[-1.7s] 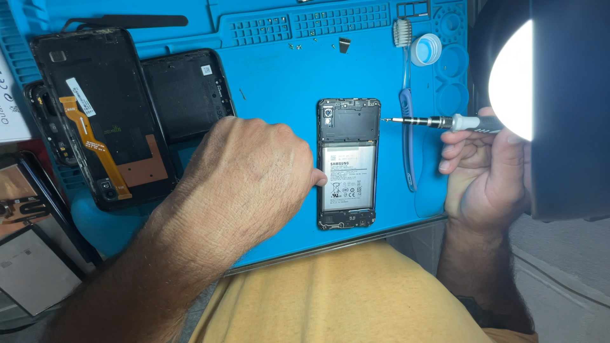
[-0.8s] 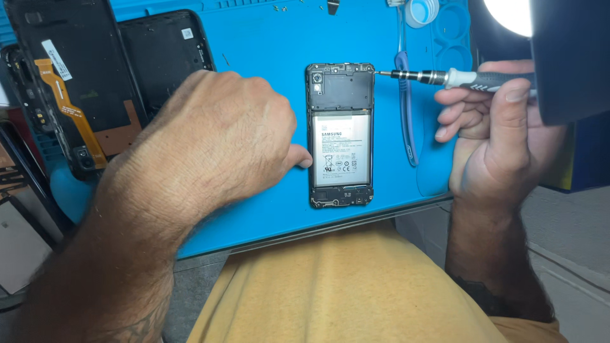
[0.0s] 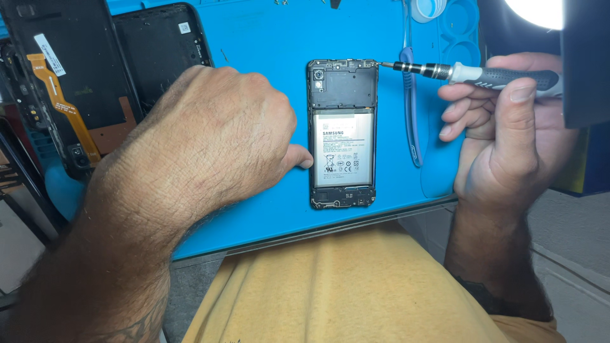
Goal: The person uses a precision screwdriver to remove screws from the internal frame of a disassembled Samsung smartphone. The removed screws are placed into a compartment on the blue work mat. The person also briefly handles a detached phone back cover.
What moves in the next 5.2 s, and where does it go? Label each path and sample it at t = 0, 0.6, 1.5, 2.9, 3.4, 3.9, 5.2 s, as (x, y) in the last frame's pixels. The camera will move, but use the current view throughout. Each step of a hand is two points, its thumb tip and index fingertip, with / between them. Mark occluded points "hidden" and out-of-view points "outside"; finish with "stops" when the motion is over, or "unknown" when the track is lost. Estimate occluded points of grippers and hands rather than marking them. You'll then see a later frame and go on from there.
precision screwdriver with grey and black handle: (474, 75) (474, 74) (474, 71) (474, 70) (464, 65) (467, 64) (444, 62)
left hand: (309, 164)/(245, 156) (308, 165)/(247, 155) (308, 165)/(246, 158) (308, 165)/(249, 158) (306, 165)/(275, 157) (306, 160)/(269, 160) (320, 110)/(289, 93)
right hand: (525, 80)/(499, 65) (523, 81)/(498, 65) (524, 78)/(497, 60) (502, 82)/(492, 47) (503, 77)/(485, 61) (500, 76)/(484, 57) (498, 82)/(462, 124)

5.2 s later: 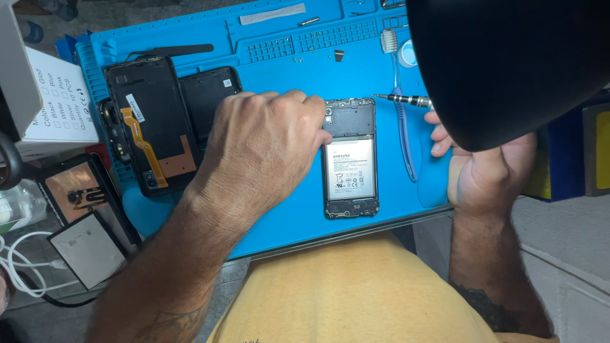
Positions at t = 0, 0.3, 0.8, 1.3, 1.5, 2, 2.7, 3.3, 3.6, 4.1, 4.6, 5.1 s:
precision screwdriver with grey and black handle: (427, 102) (423, 102) (425, 102) (428, 102) (429, 104) (426, 103) (424, 102) (427, 104) (427, 104) (405, 94) (400, 113) (425, 121)
left hand: (331, 141)/(307, 129) (325, 132)/(305, 127) (323, 122)/(304, 131) (318, 131)/(283, 132) (323, 136)/(284, 136) (322, 136)/(285, 134) (331, 134)/(288, 137) (328, 120)/(294, 120) (327, 127)/(296, 120) (331, 130)/(316, 110) (328, 131)/(312, 116) (329, 129)/(311, 117)
right hand: (469, 116)/(446, 148) (469, 117)/(452, 129) (465, 119)/(449, 125) (466, 120)/(447, 143) (463, 123)/(450, 143) (463, 122)/(449, 126) (466, 121)/(449, 133) (463, 119)/(449, 120) (463, 120)/(448, 126) (459, 130)/(466, 109) (485, 118)/(521, 79) (460, 115)/(444, 126)

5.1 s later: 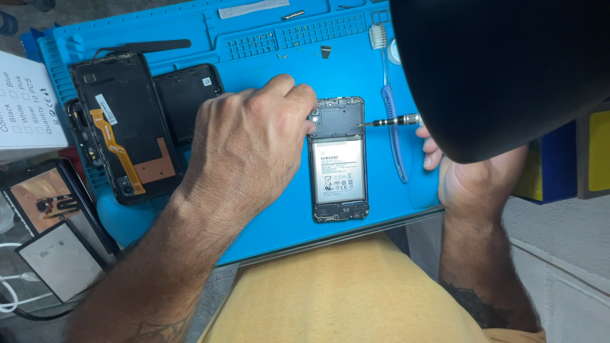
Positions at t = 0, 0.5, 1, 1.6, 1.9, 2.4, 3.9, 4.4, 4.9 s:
precision screwdriver with grey and black handle: (417, 119) (423, 123) (427, 120) (431, 120) (432, 120) (431, 115) (439, 91) stops
left hand: (317, 128)/(298, 116) (317, 131)/(296, 117) (297, 119)/(264, 106) (297, 119)/(264, 105) (297, 118)/(264, 108) (297, 120)/(264, 106) (313, 137)/(274, 146) (314, 137)/(274, 147) (307, 128)/(267, 134)
right hand: (453, 113)/(436, 124) (454, 119)/(447, 125) (451, 122)/(450, 123) (456, 120)/(452, 133) (455, 119)/(450, 136) (451, 118)/(449, 130) (464, 114)/(464, 88) (461, 115)/(457, 90) (462, 113)/(461, 86)

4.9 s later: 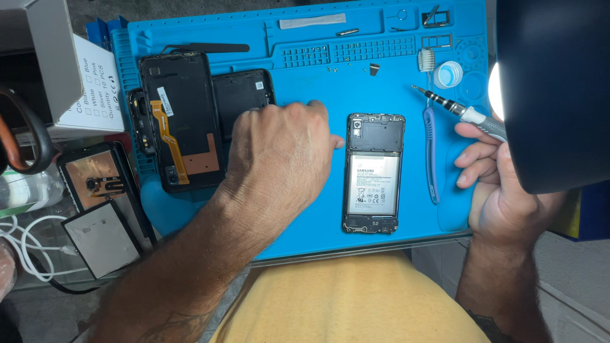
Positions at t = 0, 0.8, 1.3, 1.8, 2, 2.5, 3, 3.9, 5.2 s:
precision screwdriver with grey and black handle: (479, 120) (477, 120) (477, 119) (475, 120) (475, 119) (468, 121) (432, 101) (437, 102) (430, 101)
left hand: (345, 140)/(307, 142) (328, 123)/(310, 43) (329, 123)/(315, 46) (326, 118)/(307, 44) (325, 118)/(304, 47) (349, 124)/(353, 87) (357, 134)/(404, 102) (348, 115)/(368, 110) (355, 131)/(363, 146)
right hand: (504, 143)/(504, 116) (505, 139)/(487, 136) (511, 140)/(483, 149) (517, 145)/(482, 159) (519, 142)/(482, 156) (530, 158)/(479, 167) (510, 152)/(489, 158) (516, 147)/(497, 137) (500, 158)/(497, 152)

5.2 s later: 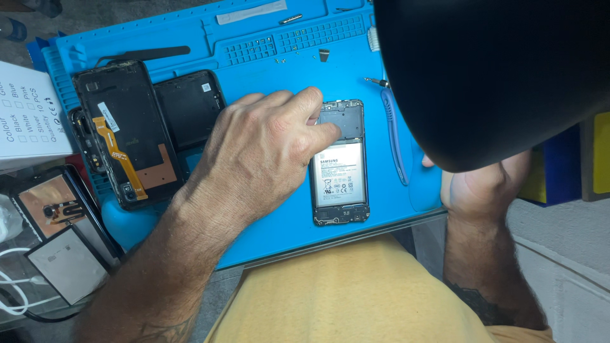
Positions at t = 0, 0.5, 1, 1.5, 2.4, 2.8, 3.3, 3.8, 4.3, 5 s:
precision screwdriver with grey and black handle: (383, 83) (409, 92) (426, 99) (436, 99) (438, 101) (449, 133) (446, 216) (447, 204) (418, 207) (389, 192)
left hand: (307, 124)/(317, 138) (307, 121)/(329, 101) (300, 102)/(283, 110) (302, 106)/(286, 104) (301, 110)/(283, 105) (304, 108)/(283, 108) (344, 114)/(312, 119) unknown
right hand: (459, 133)/(455, 127) (460, 123)/(440, 123) (470, 120)/(438, 128) (471, 118)/(465, 93) (474, 115)/(463, 91) (492, 141)/(465, 134) (469, 221)/(460, 202) (468, 218)/(456, 190) (434, 217)/(426, 193) (407, 197)/(402, 180)

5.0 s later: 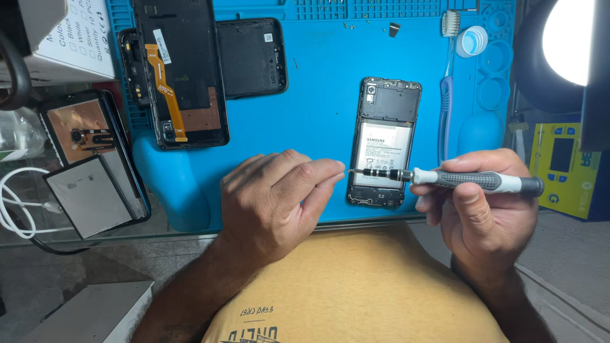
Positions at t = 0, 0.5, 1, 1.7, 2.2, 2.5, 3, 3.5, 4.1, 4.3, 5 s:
precision screwdriver with grey and black handle: (441, 178) (485, 208) (484, 211) (480, 209) (479, 208) (479, 208) (479, 209) (517, 219) (511, 221) (504, 210) (500, 204)
left hand: (340, 169)/(340, 165) (333, 156)/(330, 153) (333, 149)/(332, 149) (418, 198)/(414, 192) (415, 197)/(411, 195) (422, 201)/(418, 193) (423, 200)/(420, 196) (423, 200)/(409, 196) (426, 207)/(404, 196) (418, 193)/(398, 189) (403, 180)/(399, 179)
right hand: (464, 185)/(454, 169) (515, 210)/(492, 205) (514, 212)/(493, 210) (505, 211)/(487, 205) (501, 211)/(483, 201) (501, 210)/(483, 201) (503, 212)/(483, 203) (549, 231)/(520, 212) (537, 234)/(515, 208) (526, 223)/(507, 200) (517, 216)/(502, 195)

